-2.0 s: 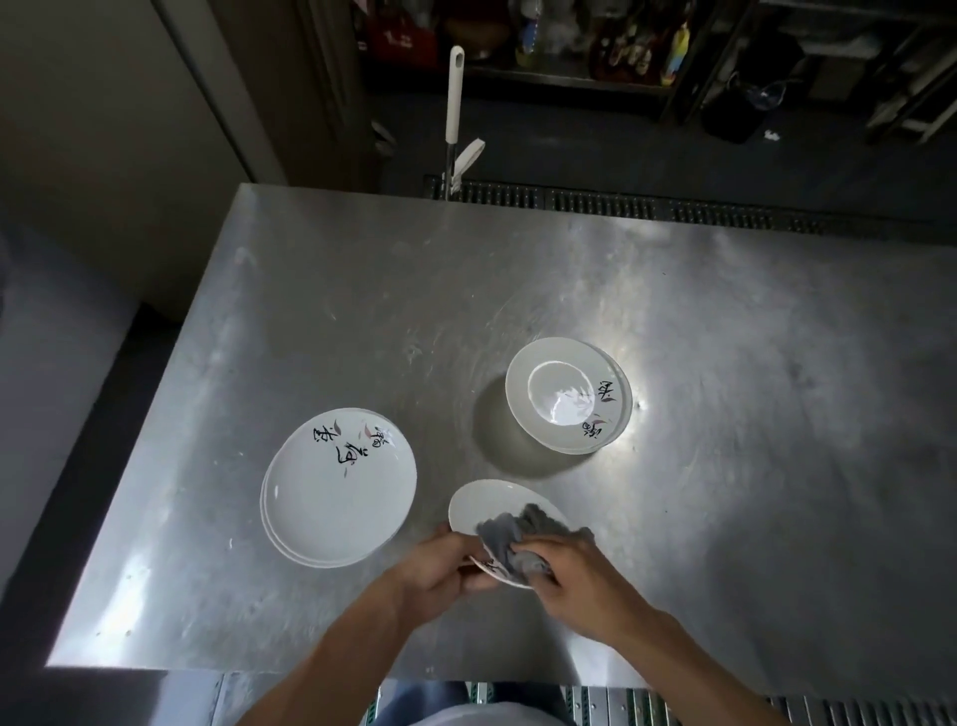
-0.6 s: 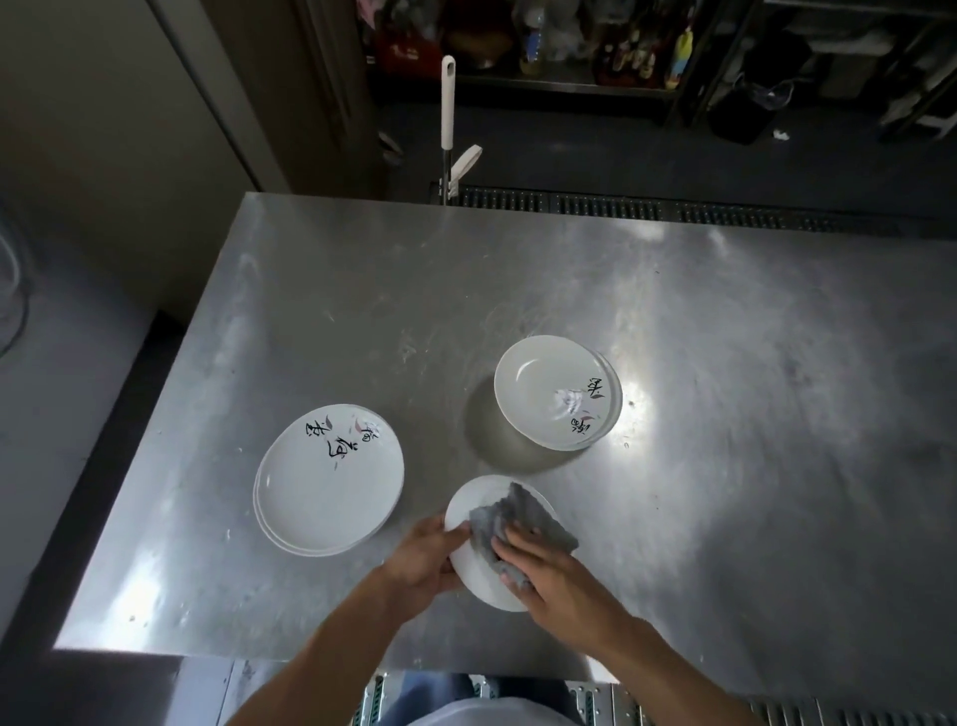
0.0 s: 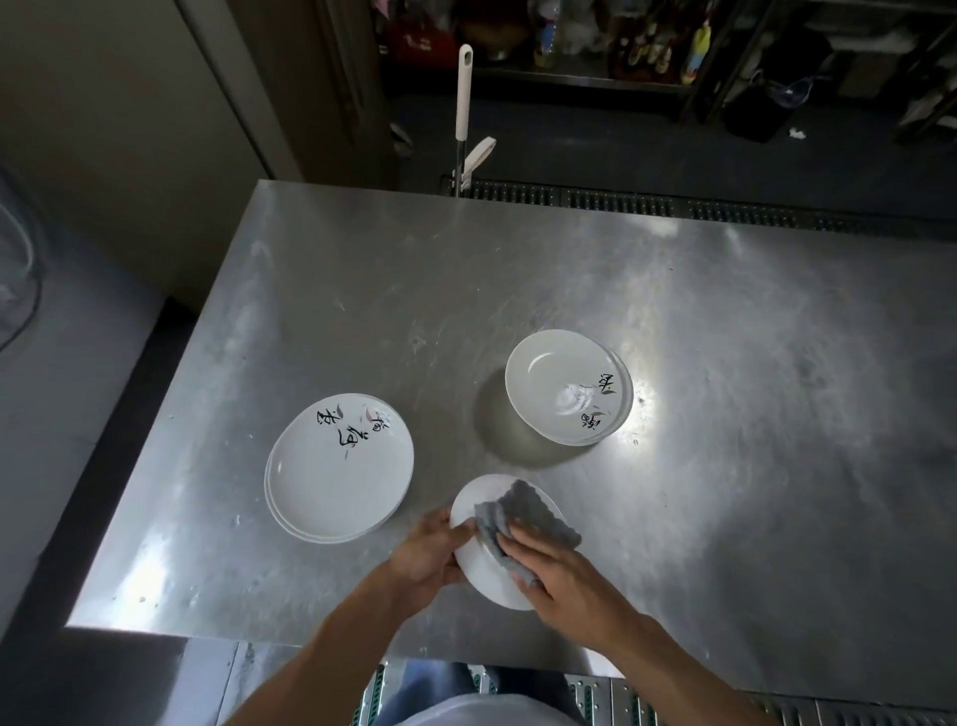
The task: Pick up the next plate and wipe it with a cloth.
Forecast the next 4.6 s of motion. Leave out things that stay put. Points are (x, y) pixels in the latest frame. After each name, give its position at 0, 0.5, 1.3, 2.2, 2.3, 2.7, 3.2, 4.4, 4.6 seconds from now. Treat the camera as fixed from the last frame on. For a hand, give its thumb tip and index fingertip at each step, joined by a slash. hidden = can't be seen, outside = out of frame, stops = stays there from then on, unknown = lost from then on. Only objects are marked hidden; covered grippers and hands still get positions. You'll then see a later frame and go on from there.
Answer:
white plate with black calligraphy: (507, 542) (505, 565) (500, 556) (502, 559) (506, 570) (504, 570) (495, 557) (498, 556) (498, 568)
gray cloth: (522, 524) (515, 498) (504, 501) (509, 498) (495, 506) (504, 498) (504, 494) (509, 485) (488, 506)
left hand: (479, 521)/(484, 519) (488, 535)/(491, 515) (489, 537)/(493, 514) (482, 542)/(494, 535) (489, 555)/(497, 532) (489, 565)/(496, 530) (478, 545)/(483, 532) (482, 559)/(487, 532) (485, 560)/(491, 540)
right hand: (510, 567)/(498, 525) (507, 513)/(507, 480) (491, 526)/(477, 496) (504, 515)/(489, 483) (489, 534)/(465, 506) (500, 523)/(476, 494) (498, 514)/(484, 485) (524, 516)/(498, 484) (498, 542)/(472, 501)

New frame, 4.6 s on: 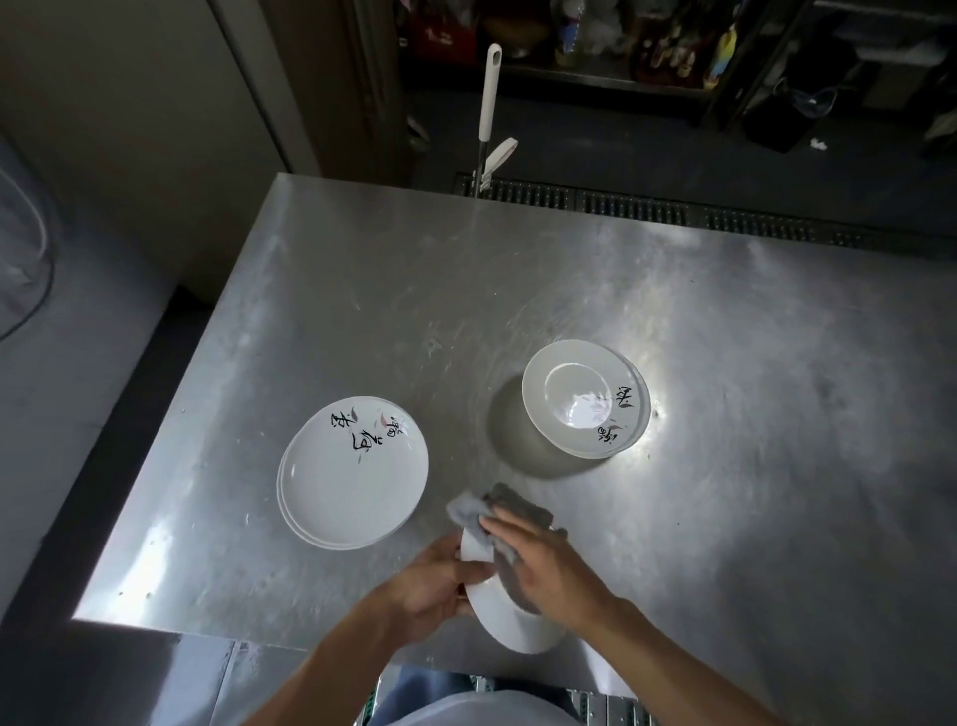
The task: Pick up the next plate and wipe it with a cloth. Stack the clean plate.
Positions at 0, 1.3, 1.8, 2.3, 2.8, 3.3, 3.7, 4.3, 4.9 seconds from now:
white plate with black calligraphy: (511, 584) (489, 536) (539, 513) (573, 417) (574, 393) (596, 397) stops
gray cloth: (501, 518) (516, 541) (631, 493) (634, 490) (641, 464) (645, 461) (601, 384) (379, 427) (392, 424)
left hand: (497, 574)/(503, 553) (493, 524)/(510, 525) (472, 518)/(463, 492) (515, 431)/(525, 418) (531, 407)/(538, 389) (538, 418)/(551, 404) (489, 390)/(492, 375) (274, 510)/(290, 482) (286, 502)/(295, 479)
right hand: (510, 555)/(485, 513) (496, 591)/(499, 527) (603, 485)/(603, 467) (636, 452)/(644, 441) (654, 442)/(650, 426) (658, 430)/(657, 405) (596, 402)/(595, 375) (393, 454)/(375, 429) (404, 443)/(384, 421)

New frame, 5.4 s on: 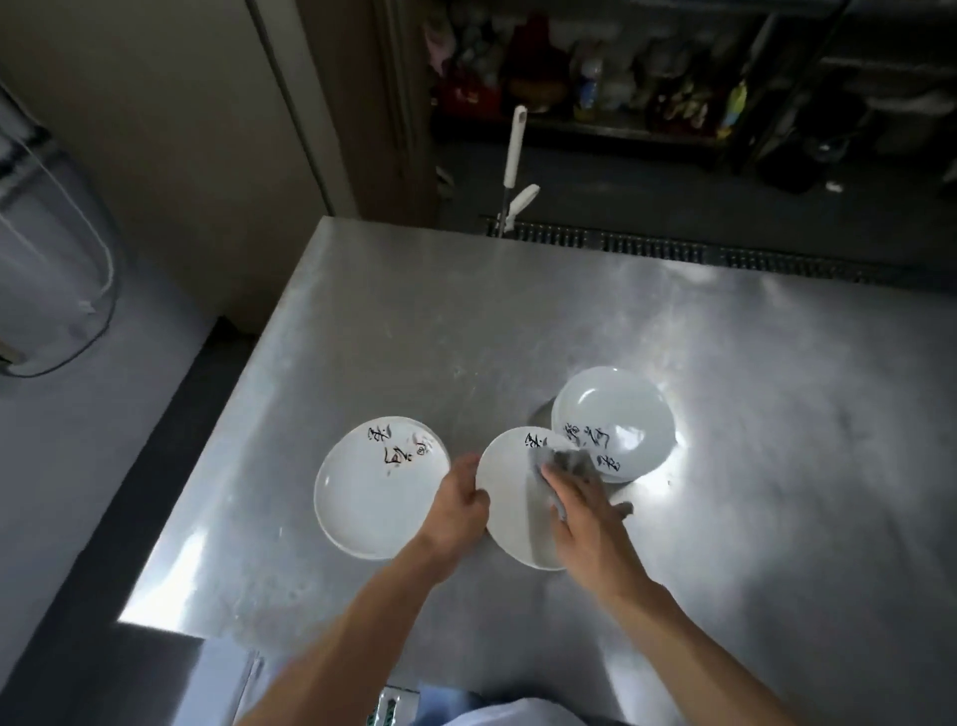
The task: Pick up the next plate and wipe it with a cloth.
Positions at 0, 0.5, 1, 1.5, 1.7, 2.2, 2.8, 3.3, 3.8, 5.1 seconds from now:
white plate with black calligraphy: (535, 498) (568, 581) (553, 559) (543, 560) (543, 569) (547, 577) (532, 580) (535, 580) (533, 573) (532, 571)
gray cloth: (565, 475) (609, 564) (569, 567) (549, 568) (578, 544) (560, 533) (549, 544) (529, 543) (576, 535) (541, 532)
left hand: (475, 501)/(492, 469) (523, 582)/(540, 551) (511, 561)/(533, 533) (495, 565)/(518, 531) (504, 565)/(520, 520) (507, 566)/(528, 537) (503, 567)/(505, 570) (505, 589)/(510, 553) (499, 575)/(508, 524) (502, 559)/(499, 562)
right hand: (555, 509)/(542, 464) (578, 600)/(574, 545) (554, 609)/(533, 569) (529, 603)/(505, 574) (549, 569)/(547, 529) (527, 554)/(524, 520) (515, 558)/(512, 524) (502, 579)/(496, 542) (540, 545)/(547, 508) (517, 559)/(510, 521)

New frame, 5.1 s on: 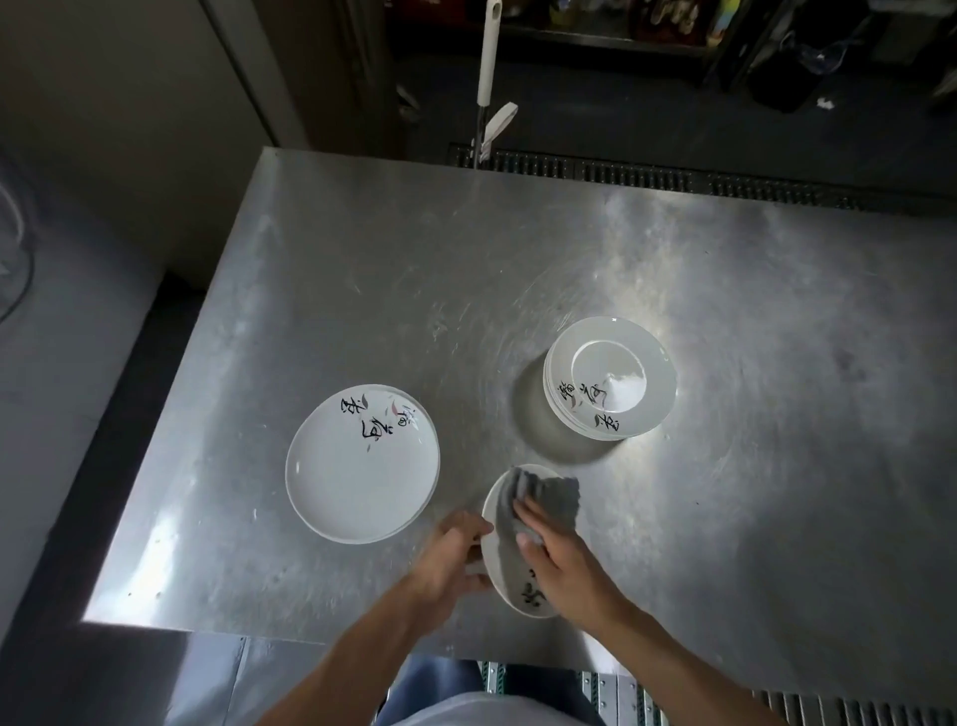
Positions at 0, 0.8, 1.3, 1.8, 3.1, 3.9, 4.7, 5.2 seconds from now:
white plate with black calligraphy: (529, 540) (529, 531) (540, 559) (533, 525) (533, 514) (541, 558) (528, 544) (533, 566)
gray cloth: (538, 501) (576, 499) (523, 513) (532, 542) (593, 513) (570, 519) (537, 510) (534, 506)
left hand: (498, 534)/(494, 535) (508, 580)/(504, 537) (512, 580)/(519, 532) (494, 531)/(494, 475) (517, 529)/(510, 508) (511, 540)/(520, 534) (497, 519)/(509, 520) (511, 536)/(513, 514)
right hand: (514, 531)/(505, 491) (543, 525)/(535, 483) (513, 562)/(493, 522) (523, 580)/(505, 546) (578, 511)/(574, 511) (534, 542)/(539, 499) (509, 542)/(500, 498) (510, 534)/(499, 493)

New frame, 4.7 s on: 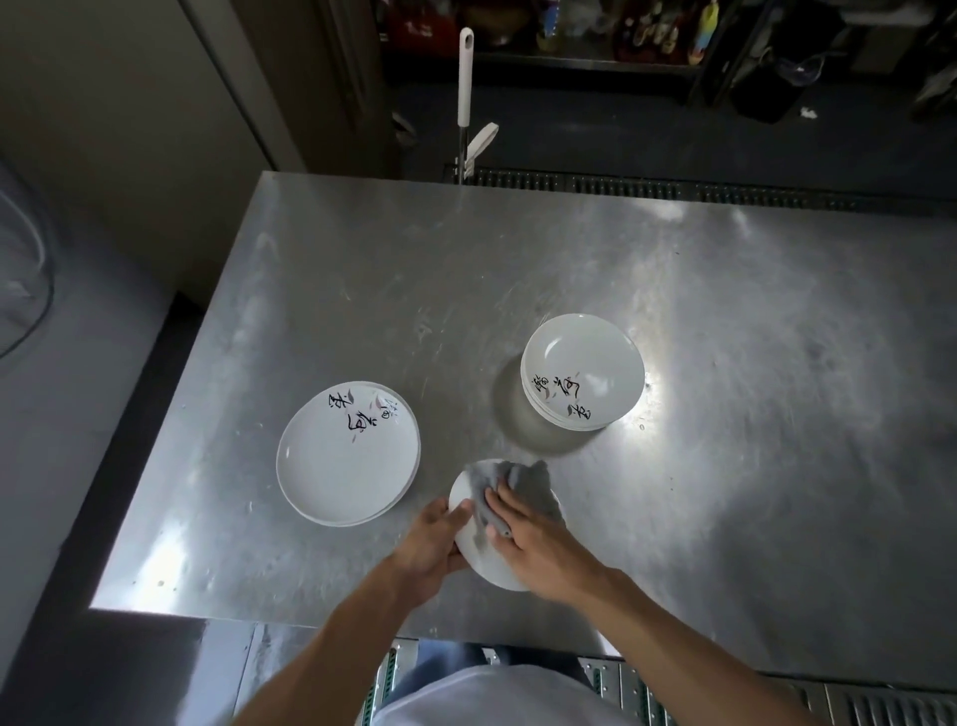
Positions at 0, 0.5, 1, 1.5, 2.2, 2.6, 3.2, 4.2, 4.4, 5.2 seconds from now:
white plate with black calligraphy: (504, 525) (507, 544) (506, 563) (510, 544) (488, 533) (497, 551) (492, 512) (488, 513) (495, 533) (497, 555)
gray cloth: (511, 493) (507, 489) (483, 497) (516, 487) (505, 490) (476, 498) (507, 469) (487, 462) (476, 478) (499, 491)
left hand: (473, 502)/(486, 504) (486, 517)/(489, 497) (487, 523)/(487, 507) (488, 543)/(488, 513) (469, 529)/(480, 512) (484, 541)/(490, 514) (489, 525)/(494, 501) (499, 524)/(510, 514) (492, 546)/(497, 522) (484, 530)/(498, 529)
right hand: (484, 523)/(478, 483) (484, 514)/(475, 478) (487, 508)/(471, 476) (496, 504)/(483, 476) (499, 505)/(488, 471) (472, 522)/(455, 491) (505, 482)/(496, 447) (489, 490)/(474, 458) (487, 491)/(476, 468) (495, 518)/(485, 478)

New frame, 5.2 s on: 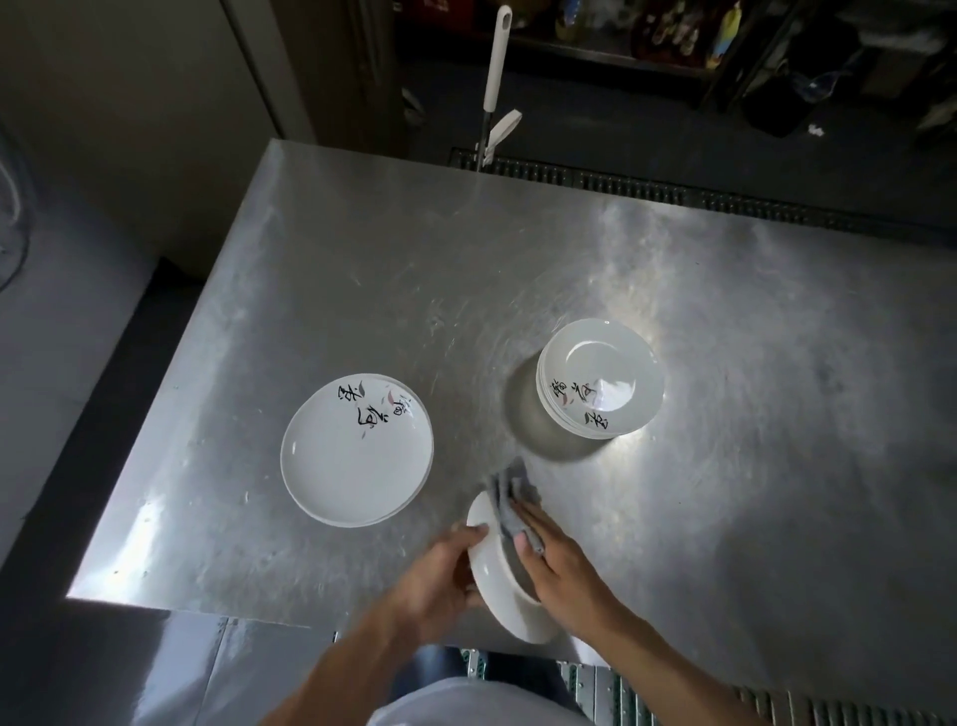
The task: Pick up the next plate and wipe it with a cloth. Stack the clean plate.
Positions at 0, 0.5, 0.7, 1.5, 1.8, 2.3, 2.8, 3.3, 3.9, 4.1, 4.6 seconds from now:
white plate with black calligraphy: (511, 566) (519, 552) (516, 526) (567, 467) (584, 430) (599, 378) stops
gray cloth: (516, 500) (525, 494) (543, 509) (658, 423) (676, 454) (689, 443) (651, 429) (482, 422) (394, 460) (405, 476) (429, 444)
left hand: (500, 540)/(510, 538) (503, 544)/(508, 511) (502, 514)/(511, 489) (501, 470)/(507, 443) (533, 457)/(526, 432) (564, 402)/(552, 374) (558, 390)/(538, 382) (469, 404)/(479, 402) (360, 450)/(365, 434) (345, 430)/(373, 445) (332, 456)/(326, 421)
right hand: (511, 528)/(501, 485) (520, 503)/(505, 472) (542, 544)/(531, 498) (624, 432)/(627, 402) (653, 444)/(670, 453) (690, 432)/(690, 426) (700, 397)/(660, 387) (518, 381)/(485, 383) (420, 434)/(406, 416) (452, 416)/(427, 427) (445, 446)/(440, 432)

